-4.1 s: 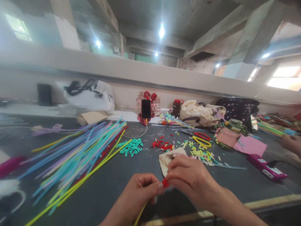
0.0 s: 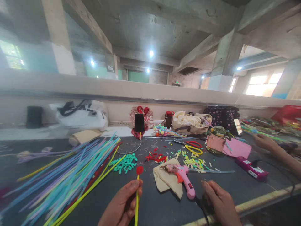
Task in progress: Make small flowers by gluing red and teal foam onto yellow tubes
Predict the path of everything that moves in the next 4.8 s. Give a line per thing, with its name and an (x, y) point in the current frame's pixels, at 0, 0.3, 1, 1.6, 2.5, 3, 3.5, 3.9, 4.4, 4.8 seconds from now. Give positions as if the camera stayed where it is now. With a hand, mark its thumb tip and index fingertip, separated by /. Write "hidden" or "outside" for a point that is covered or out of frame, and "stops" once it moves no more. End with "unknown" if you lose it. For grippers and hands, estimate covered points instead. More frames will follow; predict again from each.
yellow stem with red flower head: (137, 193) (138, 198) (137, 201) (138, 195) (137, 198) (138, 194) (137, 194) (137, 192) stops
right hand: (202, 184)/(208, 200) (204, 184)/(207, 196) (204, 187)/(205, 197) (205, 190)/(207, 202) (204, 184)/(206, 194) (169, 147)/(170, 147) (155, 154)/(153, 151) (161, 149)/(161, 147) (150, 155)/(149, 153) (154, 150)/(153, 149)

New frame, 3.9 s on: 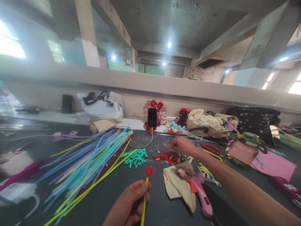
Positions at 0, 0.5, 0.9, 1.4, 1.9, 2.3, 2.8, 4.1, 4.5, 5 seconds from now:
yellow stem with red flower head: (145, 195) (145, 193) (144, 193) (145, 196) (147, 223) outside outside (177, 212) (177, 214) (158, 200)
pink hot glue gun: (198, 183) (198, 183) (198, 183) (198, 183) (198, 183) (198, 183) (198, 183) (196, 180) (222, 161) (214, 171)
small red foam piece: hidden hidden hidden hidden hidden hidden outside hidden (185, 191) (163, 178)
right hand: (173, 149)/(173, 146) (161, 153)/(160, 150) (165, 149)/(165, 147) (170, 180)/(166, 182) (163, 217)/(163, 221) (155, 221)/(156, 225) (161, 225)/outside (206, 194)/(204, 191) (230, 176)/(225, 172) (218, 188)/(207, 176)

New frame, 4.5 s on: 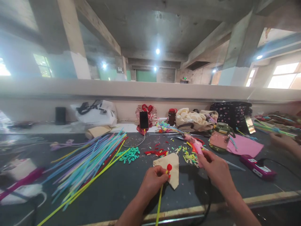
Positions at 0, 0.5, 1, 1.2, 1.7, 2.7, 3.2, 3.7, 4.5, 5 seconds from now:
yellow stem with red flower head: (161, 190) (144, 179) (138, 181) (138, 182) (140, 184) (141, 184) (141, 185) stops
pink hot glue gun: (197, 146) (185, 152) (158, 166) (160, 167) (157, 169) (155, 169) (156, 171) (156, 173) stops
small red foam piece: (168, 173) (148, 164) (139, 166) (139, 167) (140, 168) (141, 168) (140, 169) hidden hidden hidden
left hand: (169, 176)/(167, 179) (146, 165)/(147, 171) (137, 168)/(137, 172) (137, 168)/(138, 173) (139, 169)/(139, 174) (140, 168)/(140, 174) (140, 169)/(139, 174) stops
right hand: (199, 155)/(198, 154) (185, 162)/(180, 156) (157, 177)/(155, 173) (159, 178)/(157, 174) (155, 182)/(155, 179) (153, 183)/(154, 182) unknown

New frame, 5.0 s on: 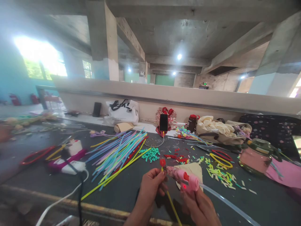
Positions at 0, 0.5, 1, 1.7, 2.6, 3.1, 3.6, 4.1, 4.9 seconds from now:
yellow stem with red flower head: (167, 188) (167, 188) (168, 191) (166, 186) (171, 185) (176, 190) (175, 193) (174, 193) (164, 177)
pink hot glue gun: (187, 180) (196, 179) (204, 178) hidden (210, 181) stops
small red foam piece: hidden hidden (171, 178) (176, 175) (185, 175) hidden hidden hidden hidden
left hand: (166, 172)/(165, 177) (167, 172)/(165, 178) (168, 178)/(169, 186) (173, 173)/(170, 180) (177, 183)/(175, 193) (176, 193)/(177, 201) (176, 195)/(175, 204) (174, 195)/(176, 204) (166, 179)/(166, 186)

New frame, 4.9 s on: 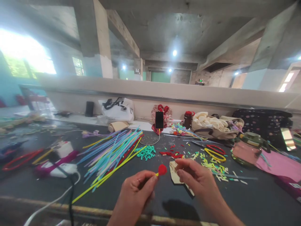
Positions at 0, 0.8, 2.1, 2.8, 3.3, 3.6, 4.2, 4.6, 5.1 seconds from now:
yellow stem with red flower head: (157, 175) (158, 179) (154, 178) (159, 183) (159, 181) (157, 181) (160, 187) (160, 186) (156, 183)
left hand: (159, 177)/(159, 184) (159, 185)/(160, 190) (158, 180)/(157, 184) (159, 184)/(157, 196) (160, 182)/(159, 190) (158, 183)/(157, 190) (162, 187)/(157, 200) (162, 186)/(158, 199) (156, 181)/(153, 185)
right hand: (178, 172)/(174, 165) (161, 182)/(161, 170) (162, 186)/(161, 170) (159, 186)/(158, 172) (157, 195)/(158, 168) (161, 197)/(162, 169) (160, 193)/(160, 184) (160, 190)/(159, 184) (156, 191)/(154, 180)

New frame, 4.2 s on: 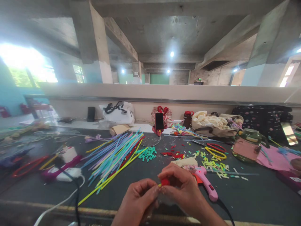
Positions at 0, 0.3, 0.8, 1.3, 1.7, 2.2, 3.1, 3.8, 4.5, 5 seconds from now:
yellow stem with red flower head: (160, 185) (160, 185) (156, 181) (150, 185) (152, 190) (155, 189) (156, 188) (153, 187) (139, 184) (145, 186)
left hand: (162, 185)/(158, 198) (162, 184)/(158, 196) (156, 180)/(153, 183) (152, 180)/(153, 189) (153, 185)/(152, 195) (155, 187)/(153, 195) (154, 185)/(152, 197) (152, 184)/(150, 195) (142, 185)/(140, 186) (146, 189)/(143, 192)
right hand: (160, 190)/(160, 182) (160, 188)/(159, 183) (156, 189)/(154, 179) (154, 196)/(151, 171) (156, 195)/(151, 178) (155, 195)/(150, 182) (156, 196)/(150, 189) (152, 201)/(147, 186) (150, 184)/(150, 184) (145, 192)/(145, 187)

